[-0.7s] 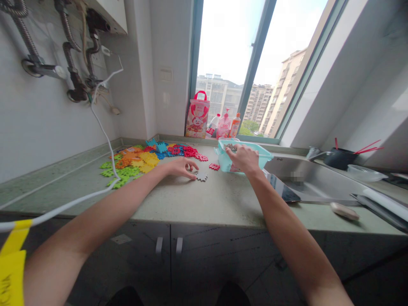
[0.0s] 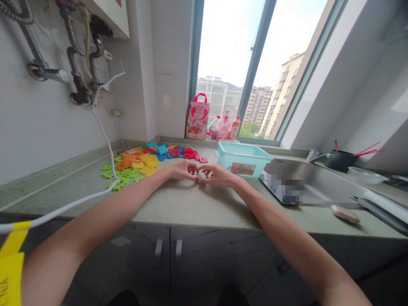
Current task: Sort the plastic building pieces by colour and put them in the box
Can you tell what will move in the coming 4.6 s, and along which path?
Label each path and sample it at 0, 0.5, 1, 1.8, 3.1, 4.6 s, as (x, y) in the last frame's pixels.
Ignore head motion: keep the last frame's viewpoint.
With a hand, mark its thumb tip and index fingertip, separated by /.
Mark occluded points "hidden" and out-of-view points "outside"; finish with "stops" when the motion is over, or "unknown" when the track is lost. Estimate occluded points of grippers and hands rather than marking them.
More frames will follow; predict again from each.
single grey building piece: (201, 175) (231, 143) hidden hidden hidden hidden
left hand: (198, 180)/(198, 176) (196, 176)/(197, 169) (195, 173)/(194, 170) (180, 152)/(178, 149) (161, 150)/(150, 146) (183, 156)/(185, 150)
right hand: (201, 181)/(197, 172) (228, 144)/(229, 140) (227, 147)/(230, 148) (211, 161)/(206, 160) (208, 167)/(203, 166) (207, 169)/(201, 164)

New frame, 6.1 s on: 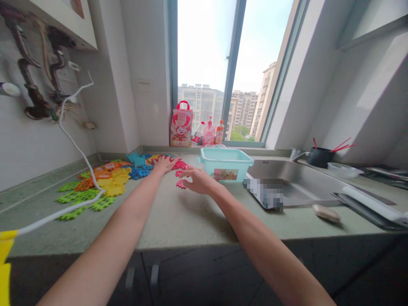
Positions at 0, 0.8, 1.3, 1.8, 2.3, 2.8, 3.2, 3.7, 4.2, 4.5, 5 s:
pile of red building pieces: (181, 165) (183, 168) (184, 168) (182, 173) (178, 181) (172, 183) (168, 196) (171, 193) (170, 200) stops
left hand: (178, 158)/(171, 159) (180, 159)/(172, 156) (180, 160)/(172, 158) (182, 166)/(178, 165) (181, 177)/(180, 175) (171, 168)/(176, 166) (175, 172)/(180, 173) (175, 178)/(178, 174) (171, 175)/(171, 170) (167, 181)/(168, 175) (174, 186)/(177, 179)
right hand: (183, 182)/(178, 179) (184, 182)/(180, 181) (185, 182)/(180, 182) (187, 180)/(183, 178) (182, 178)/(181, 167) (174, 173)/(178, 167) (171, 184)/(173, 175) (186, 175)/(183, 172) (184, 185)/(183, 184) (180, 184)/(182, 180) (182, 183)/(179, 182)

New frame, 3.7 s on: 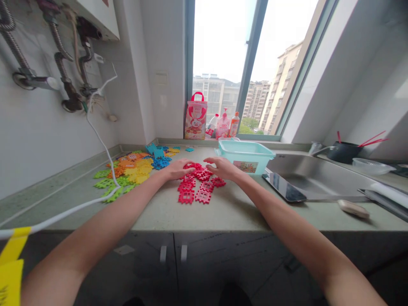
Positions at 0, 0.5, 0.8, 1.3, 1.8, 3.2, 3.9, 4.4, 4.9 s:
left hand: (195, 168)/(196, 165) (191, 166)/(190, 161) (187, 171)/(187, 165) (195, 175)/(196, 169) (193, 163)/(192, 164) (193, 168)/(195, 168) stops
right hand: (206, 166)/(202, 162) (204, 175)/(202, 174) (200, 174)/(202, 171) (203, 173)/(199, 172) (204, 163)/(202, 160) (198, 169)/(195, 168) (199, 171)/(195, 172) (203, 166)/(203, 169) (199, 170)/(196, 170)

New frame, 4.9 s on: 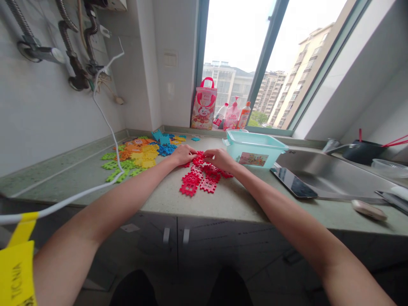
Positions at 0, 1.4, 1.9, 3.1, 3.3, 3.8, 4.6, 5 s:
left hand: (197, 156)/(198, 156) (197, 156)/(196, 159) (194, 152)/(196, 152) (196, 157)/(194, 161) (197, 156)/(193, 162) (197, 155)/(197, 156) (185, 158)/(185, 151) (194, 147)/(195, 143)
right hand: (204, 159)/(201, 159) (203, 161)/(202, 164) (206, 161)/(202, 163) (205, 161)/(204, 162) (204, 160)/(205, 162) (205, 161)/(204, 159) (216, 161)/(212, 162) (227, 165)/(217, 161)

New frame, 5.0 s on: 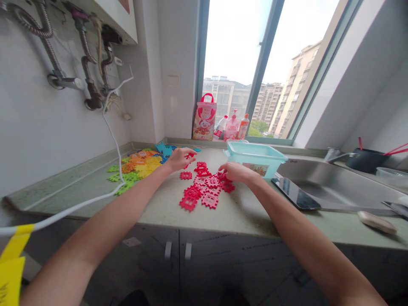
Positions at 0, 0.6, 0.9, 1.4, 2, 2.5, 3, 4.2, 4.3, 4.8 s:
red square building piece: hidden hidden (223, 177) (218, 162) (207, 161) (203, 165) hidden hidden hidden hidden
left hand: (195, 159)/(197, 155) (200, 159)/(199, 155) (199, 160)/(199, 159) (201, 156)/(198, 157) (206, 164)/(202, 161) (200, 166)/(198, 166) (198, 163)/(194, 165) (197, 160)/(199, 165) (201, 163)/(200, 164) (202, 176)/(201, 163)
right hand: (228, 176)/(219, 172) (228, 177)/(220, 173) (229, 177)/(221, 171) (220, 159)/(217, 159) (210, 158)/(210, 157) (207, 164)/(203, 162) (220, 170)/(220, 168) (208, 164)/(205, 163) (208, 164)/(204, 162) (221, 178)/(216, 177)

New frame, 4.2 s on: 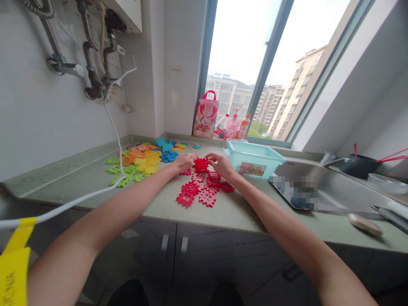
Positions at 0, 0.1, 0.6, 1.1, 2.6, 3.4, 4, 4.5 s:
red square building piece: hidden hidden hidden hidden hidden hidden (213, 183) (208, 162)
left hand: (197, 156)/(199, 161) (201, 159)/(200, 161) (202, 173)/(201, 160) stops
right hand: (208, 161)/(204, 160) (208, 161)/(204, 159) (220, 176)/(215, 174) (214, 158)/(215, 159) (215, 154)/(213, 156) (208, 159)/(210, 157) (213, 183)/(213, 179) (211, 162)/(211, 161)

